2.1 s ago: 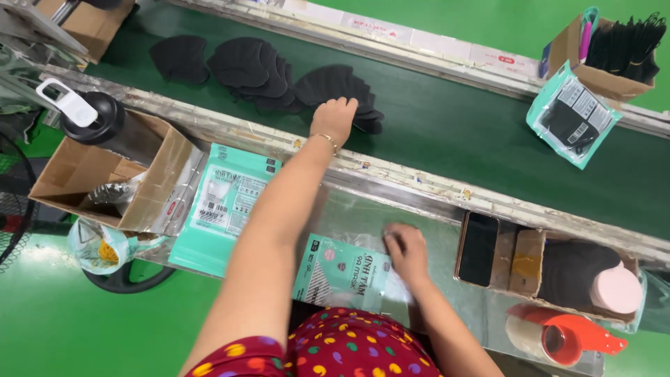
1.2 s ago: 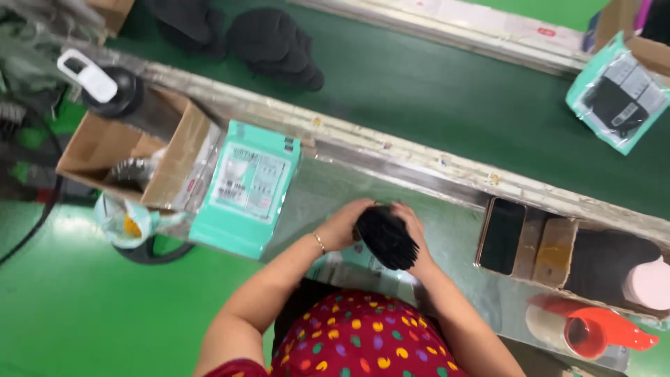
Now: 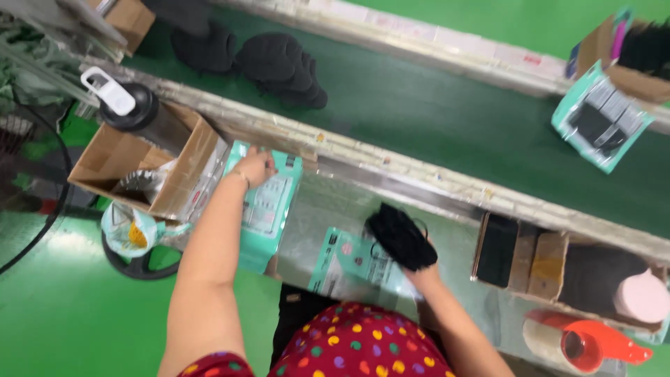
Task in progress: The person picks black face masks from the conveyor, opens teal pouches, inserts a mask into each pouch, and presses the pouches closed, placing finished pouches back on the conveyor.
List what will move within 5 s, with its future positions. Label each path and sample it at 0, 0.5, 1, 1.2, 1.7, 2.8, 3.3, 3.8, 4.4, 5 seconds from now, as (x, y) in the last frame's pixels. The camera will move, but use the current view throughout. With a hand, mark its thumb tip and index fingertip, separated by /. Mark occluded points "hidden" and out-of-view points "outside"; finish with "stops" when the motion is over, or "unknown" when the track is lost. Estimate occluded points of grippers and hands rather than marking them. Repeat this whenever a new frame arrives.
stack of black face masks: (402, 237) (399, 232) (396, 227) (384, 254) (411, 239) (364, 293) (359, 286) (376, 281) (562, 193) (562, 193)
stack of black face masks: (281, 68) (281, 68) (281, 68) (281, 68) (281, 68) (281, 68) (281, 68) (281, 68) (368, 107) (413, 247)
teal mask pouch: (260, 204) (275, 207) (271, 182) (251, 216) (352, 224) (358, 276) (366, 279) (384, 279) (565, 186) (565, 186)
left hand: (275, 174)/(271, 168) (290, 173)/(285, 165) (277, 168)/(279, 165) (261, 180)/(259, 176) (357, 257)/(363, 251) (392, 258)/(388, 254) (376, 264)/(371, 259) (385, 261)/(383, 257) (395, 154)/(380, 103) (385, 259)/(403, 236)

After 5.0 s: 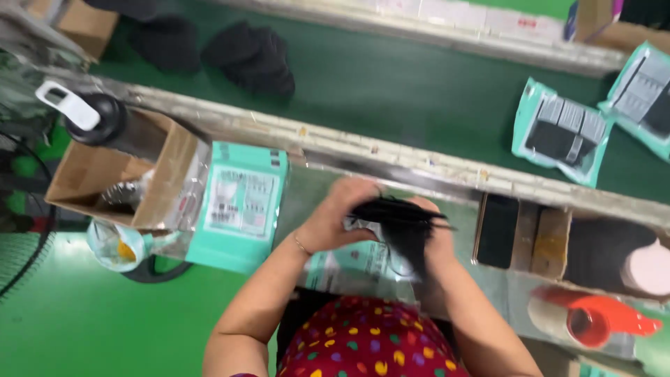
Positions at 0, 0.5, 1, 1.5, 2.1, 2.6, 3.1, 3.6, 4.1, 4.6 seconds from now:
stack of black face masks: (398, 220) (395, 214) (387, 219) (385, 232) (391, 243) (395, 223) (397, 222) (410, 196) (374, 236) (361, 268)
teal mask pouch: (239, 205) (239, 205) (239, 205) (239, 205) (239, 205) (239, 205) (240, 207) (324, 194) (331, 243) (354, 257)
left hand: (370, 237)/(386, 210) (368, 252)/(357, 184) (374, 251)/(361, 188) (370, 268)/(361, 197) (304, 192)/(308, 185) (262, 171)/(253, 160) (257, 169)/(248, 166) (340, 228)/(351, 220) (353, 214)/(349, 213) (379, 235)/(376, 233)
right hand: (398, 231)/(405, 209) (392, 231)/(395, 219) (382, 245)/(388, 217) (377, 260)/(405, 207) (374, 248)/(363, 227) (384, 235)/(385, 218) (395, 238)/(395, 219) (393, 213)/(397, 197) (374, 247)/(369, 238) (369, 265)/(362, 257)

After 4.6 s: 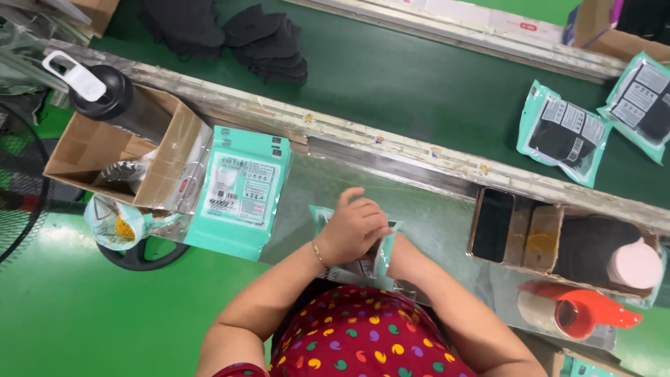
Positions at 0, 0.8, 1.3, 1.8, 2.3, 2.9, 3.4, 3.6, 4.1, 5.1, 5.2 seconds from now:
stack of black face masks: (363, 259) (373, 238) (519, 173) (577, 148) stops
stack of black face masks: (266, 44) (266, 44) (266, 44) (348, 66) (387, 221) (376, 248) (400, 226) (389, 233) (392, 232) (372, 222) (366, 222)
teal mask pouch: (358, 246) (374, 237) (521, 170) (581, 138) stops
teal mask pouch: (238, 192) (238, 192) (238, 192) (238, 192) (238, 192) (238, 192) (238, 192) (241, 194) (239, 192) (338, 230) (336, 226)
left hand: (383, 227)/(380, 225) (370, 224)/(367, 218) (347, 139)/(336, 108) (349, 92)/(354, 79) (369, 233)/(369, 184) (344, 226)/(359, 213) (265, 166)/(260, 160) (265, 169)/(258, 165) (268, 166)/(262, 160) (353, 205)/(351, 205) (348, 199)/(346, 200)
right hand: (368, 258)/(361, 250) (383, 231)/(388, 223) (484, 214)/(480, 208) (405, 230)/(408, 225) (396, 240)/(405, 205) (379, 242)/(375, 221) (400, 234)/(399, 218) (397, 238)/(397, 227) (401, 239)/(401, 224) (368, 241)/(367, 220) (379, 236)/(380, 233)

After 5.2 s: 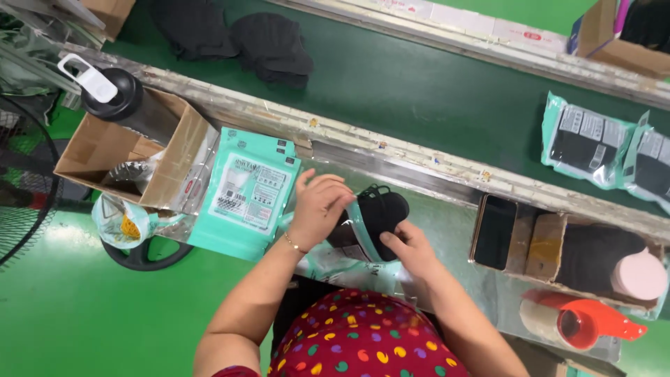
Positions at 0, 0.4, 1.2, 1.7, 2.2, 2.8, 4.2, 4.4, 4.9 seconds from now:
stack of black face masks: (371, 223) (357, 239) (371, 239) (640, 176) stops
stack of black face masks: (271, 48) (271, 48) (271, 48) (350, 68) (429, 209) (394, 219) (395, 209) (397, 217) (365, 228)
teal mask pouch: (343, 226) (355, 229) (373, 237) (635, 165) stops
teal mask pouch: (245, 196) (245, 196) (245, 196) (245, 196) (245, 196) (245, 196) (325, 189) (325, 205) (333, 238)
left hand: (353, 200)/(352, 201) (364, 209)/(360, 204) (368, 208)/(366, 204) (386, 122)/(382, 72) (402, 220)/(420, 204) (373, 245)/(373, 181) (337, 223)/(345, 218) (348, 237)/(359, 233) (356, 206)/(354, 204)
right hand: (383, 237)/(384, 235) (381, 255)/(377, 244) (406, 234)/(404, 231) (405, 234)/(406, 231) (422, 217)/(437, 197) (394, 239)/(418, 199) (381, 225)/(382, 215) (376, 229)/(376, 214) (370, 251)/(365, 240)

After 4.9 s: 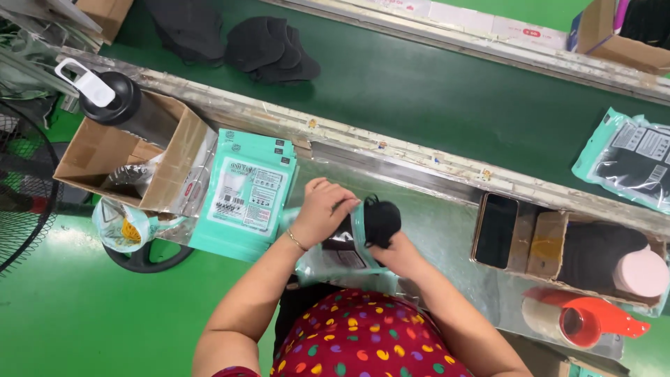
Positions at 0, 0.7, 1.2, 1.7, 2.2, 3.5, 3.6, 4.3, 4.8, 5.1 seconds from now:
stack of black face masks: (364, 226) (356, 242) (362, 242) (362, 231) hidden hidden hidden hidden hidden hidden
stack of black face masks: (271, 49) (271, 49) (271, 49) (271, 49) (271, 49) (395, 203) (402, 208) (380, 230) (395, 230) (399, 221)
teal mask pouch: (333, 237) (358, 237) (364, 240) (366, 231) hidden hidden hidden hidden hidden hidden
left hand: (355, 204)/(353, 202) (369, 219)/(364, 213) (368, 227)/(365, 220) (356, 209)/(354, 202) (326, 155)/(319, 137) (380, 230)/(375, 173) (385, 247)/(390, 184) (372, 249)/(381, 202) (267, 163)/(257, 153) (267, 166)/(258, 164)
right hand: (370, 249)/(365, 238) (379, 235)/(386, 213) (380, 234)/(383, 233) (406, 230)/(409, 230) (451, 216)/(451, 210) (384, 229)/(411, 190) (382, 234)/(384, 210) (374, 247)/(383, 208) (396, 236)/(397, 215) (401, 232)/(400, 220)

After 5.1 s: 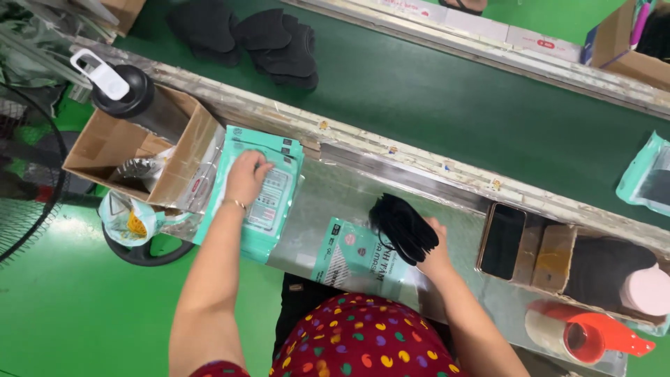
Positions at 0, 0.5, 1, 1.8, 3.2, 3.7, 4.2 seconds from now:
stack of black face masks: (404, 227) (405, 214) (383, 228) (362, 244) hidden hidden hidden
stack of black face masks: (278, 46) (278, 46) (278, 46) (278, 46) (278, 46) (271, 41) (409, 209)
teal mask pouch: (254, 197) (330, 204) (355, 231) (358, 233) hidden hidden hidden
left hand: (274, 168)/(266, 165) (347, 235)/(358, 229) (363, 213)/(358, 212) (373, 213)/(366, 208) (335, 176)/(330, 159) (300, 89)/(277, 40) (385, 219)/(409, 218)
right hand: (405, 238)/(405, 226) (388, 227)/(388, 214) (372, 251)/(367, 234) (384, 245)/(385, 233) (539, 204)/(534, 208) (406, 232)/(407, 225) (414, 221)/(419, 193)

